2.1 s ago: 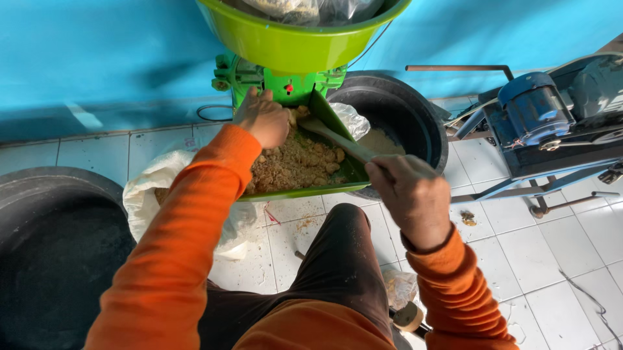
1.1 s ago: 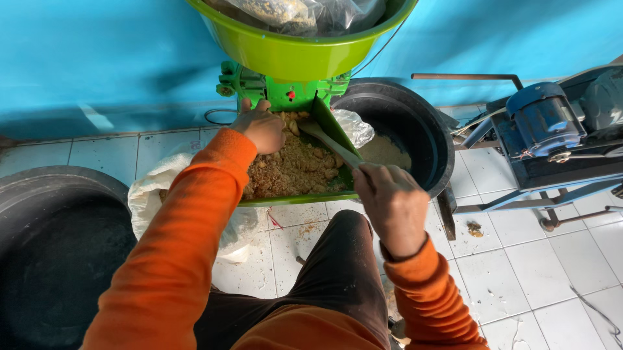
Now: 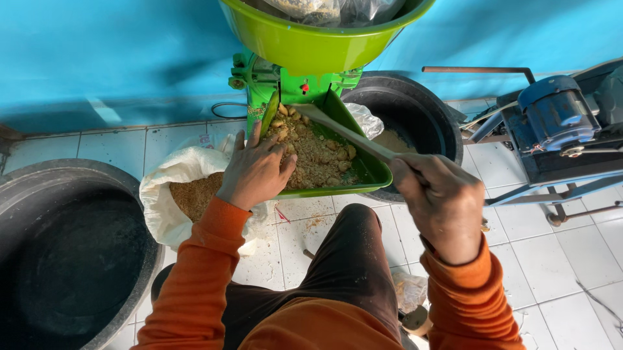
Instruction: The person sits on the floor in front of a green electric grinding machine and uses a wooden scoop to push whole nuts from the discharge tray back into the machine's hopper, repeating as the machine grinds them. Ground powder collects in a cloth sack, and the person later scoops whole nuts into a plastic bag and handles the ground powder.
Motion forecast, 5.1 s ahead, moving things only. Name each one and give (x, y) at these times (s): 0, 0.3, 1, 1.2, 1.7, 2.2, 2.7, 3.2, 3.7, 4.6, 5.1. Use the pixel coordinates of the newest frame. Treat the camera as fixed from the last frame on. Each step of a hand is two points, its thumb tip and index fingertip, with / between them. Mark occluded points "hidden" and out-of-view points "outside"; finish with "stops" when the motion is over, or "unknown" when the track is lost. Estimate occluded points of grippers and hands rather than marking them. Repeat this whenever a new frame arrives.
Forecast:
wooden spatula: (354, 138) (352, 136) (332, 141) (326, 141) (323, 146) (363, 152) (342, 139) (337, 137) (423, 161) (434, 183) (411, 181)
pile of nuts and crumbs: (311, 156) (312, 153) (308, 155) (307, 154) (306, 156) (312, 154) (311, 153) (309, 153) (313, 153) (318, 153) (292, 148)
left hand: (293, 159)/(281, 150) (294, 159)/(285, 148) (293, 158)/(284, 149) (291, 158)/(281, 152) (288, 158)/(279, 154) (291, 159)/(286, 146) (289, 161)/(282, 155) (290, 162)/(284, 154) (296, 176)/(286, 158) (312, 156)/(311, 156) (240, 173)/(255, 173)
right hand: (395, 164)/(400, 161) (365, 151)/(375, 152) (345, 161)/(351, 159) (344, 164)/(352, 163) (336, 166)/(342, 162) (394, 173)/(400, 173) (359, 169)/(367, 165) (356, 161)/(360, 156) (505, 182)/(506, 172) (540, 210)/(535, 201) (451, 200)/(457, 195)

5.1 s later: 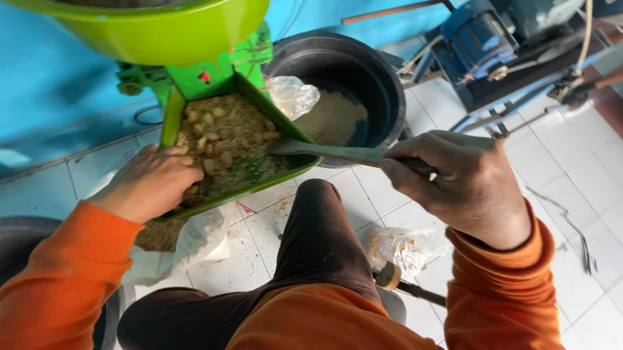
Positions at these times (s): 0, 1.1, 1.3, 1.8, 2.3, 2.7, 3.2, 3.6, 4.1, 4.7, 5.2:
wooden spatula: (341, 153) (328, 155) (333, 162) (324, 164) (335, 181) (306, 144) (262, 123) (272, 127) (260, 120) (256, 126) (255, 131)
pile of nuts and crumbs: (226, 144) (211, 113) (211, 114) (228, 151) (214, 153) (233, 139) (229, 144) (225, 140) (227, 141) stops
left hand: (176, 186)/(194, 181) (212, 164)/(222, 150) (225, 166)/(235, 151) (228, 134)/(228, 117) (223, 140)/(227, 125) (234, 161)/(220, 133) (235, 162)/(223, 162) (238, 163)/(225, 162) (241, 162)/(227, 157) stops
right hand: (384, 162)/(389, 155) (343, 169)/(355, 158) (355, 181)/(365, 174) (357, 191)/(365, 181) (355, 214)/(370, 208) (345, 155)/(355, 149) (290, 145)/(298, 142) (308, 149)/(317, 145) (295, 147)/(303, 144) (286, 153)/(290, 146) (281, 152)/(284, 144)

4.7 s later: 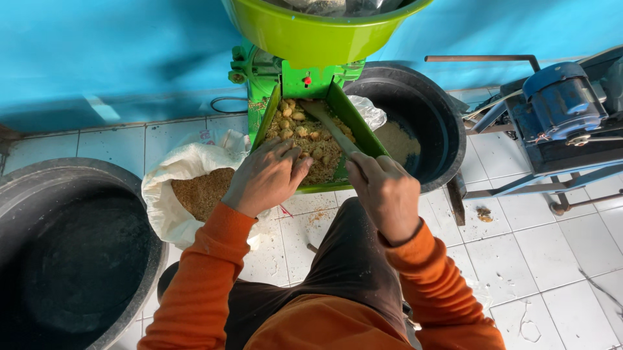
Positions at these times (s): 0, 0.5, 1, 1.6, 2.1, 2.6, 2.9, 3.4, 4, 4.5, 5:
wooden spatula: (335, 132) (333, 137) (364, 143) (339, 132) (357, 137) (335, 133) (353, 141) (324, 138) (322, 133) (332, 138) (321, 136)
right hand: (355, 164)/(360, 158) (351, 162)/(356, 155) (397, 168)/(404, 164) (359, 160)/(364, 153) (393, 176)/(400, 172) (353, 163)/(358, 156) (385, 163)/(390, 160) (352, 163)/(361, 162) (338, 164)/(344, 159) (347, 160)/(355, 159) (342, 159)/(348, 162)

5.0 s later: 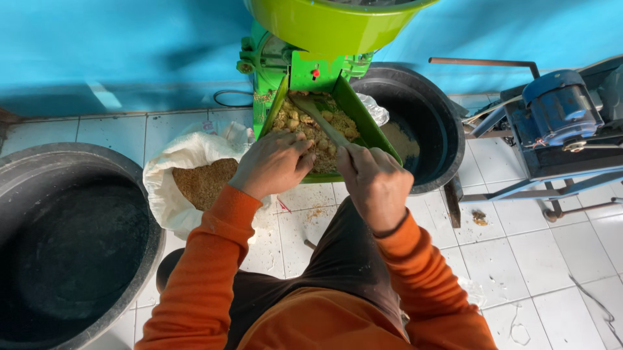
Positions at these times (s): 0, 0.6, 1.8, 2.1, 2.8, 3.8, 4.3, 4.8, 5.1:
wooden spatula: (327, 128) (327, 132) (408, 158) (416, 177) (385, 151) (359, 144) (349, 129) (344, 123) (366, 146)
pile of nuts and crumbs: (311, 130) (311, 131) (316, 130) (318, 145) (308, 130) (313, 131) stops
left hand: (312, 157)/(308, 147) (309, 157)/(305, 149) (307, 162)/(307, 147) (313, 125)/(309, 127) (314, 156)/(302, 159) (318, 160)/(311, 143) stops
right hand: (346, 151)/(352, 154) (343, 172)/(349, 164) (472, 187)/(480, 181) (475, 206)/(479, 199) (415, 180)/(420, 169) (387, 165)/(391, 160) (370, 162)/(376, 158) (357, 147)/(362, 142) (396, 173)/(402, 175)

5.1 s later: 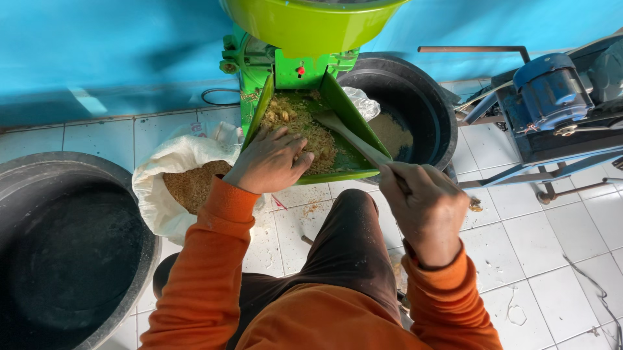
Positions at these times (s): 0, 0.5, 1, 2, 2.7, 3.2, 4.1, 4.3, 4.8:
wooden spatula: (357, 143) (362, 149) (328, 128) (327, 124) (324, 137) (377, 139) (367, 147) (347, 131) (336, 125)
left hand: (309, 156)/(302, 141) (301, 158)/(297, 152) (297, 158)/(292, 154) (297, 157)/(291, 155) (296, 160)/(288, 159) (297, 174)/(313, 157) (279, 163)/(279, 151) (275, 163)/(279, 153) (274, 153)/(276, 147)
right hand: (388, 169)/(395, 170) (407, 159)/(412, 161) (354, 158)/(362, 155) (346, 155)/(353, 154) (352, 164)/(357, 163) (430, 160)/(433, 155) (395, 163)/(401, 161) (371, 157)/(378, 158) (354, 151)/(362, 148)

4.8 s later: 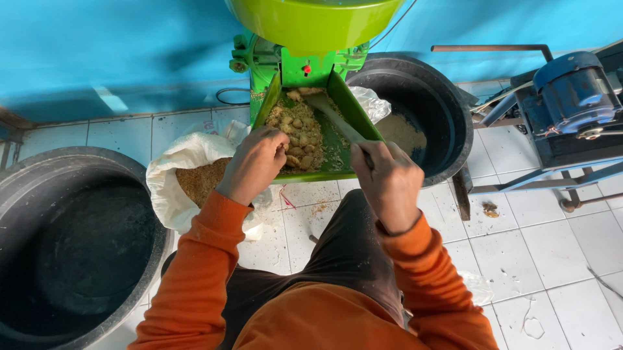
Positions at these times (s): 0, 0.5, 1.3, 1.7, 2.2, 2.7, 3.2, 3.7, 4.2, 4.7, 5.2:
wooden spatula: (341, 123) (355, 131) (357, 139) (345, 135) (323, 123) (322, 127) (351, 130) (376, 141) (358, 149) (330, 130) (361, 141)
left hand: (281, 151)/(283, 145) (284, 141)/(286, 138) (295, 139)/(288, 134) (297, 142)/(288, 141) (300, 145)/(295, 140) (297, 144)/(292, 140) (300, 143)/(294, 140) (299, 145)/(293, 147) (298, 144)/(289, 148) (298, 145)/(289, 145) (305, 140)/(290, 140)
right hand: (358, 150)/(366, 147) (376, 149)/(384, 148) (379, 163)/(385, 163) (364, 161)/(370, 161) (337, 148)/(343, 146) (340, 152)/(345, 149) (373, 158)/(380, 155) (425, 164)/(431, 166) (388, 160)/(395, 160) (348, 161)/(355, 160) (402, 170)/(406, 169)

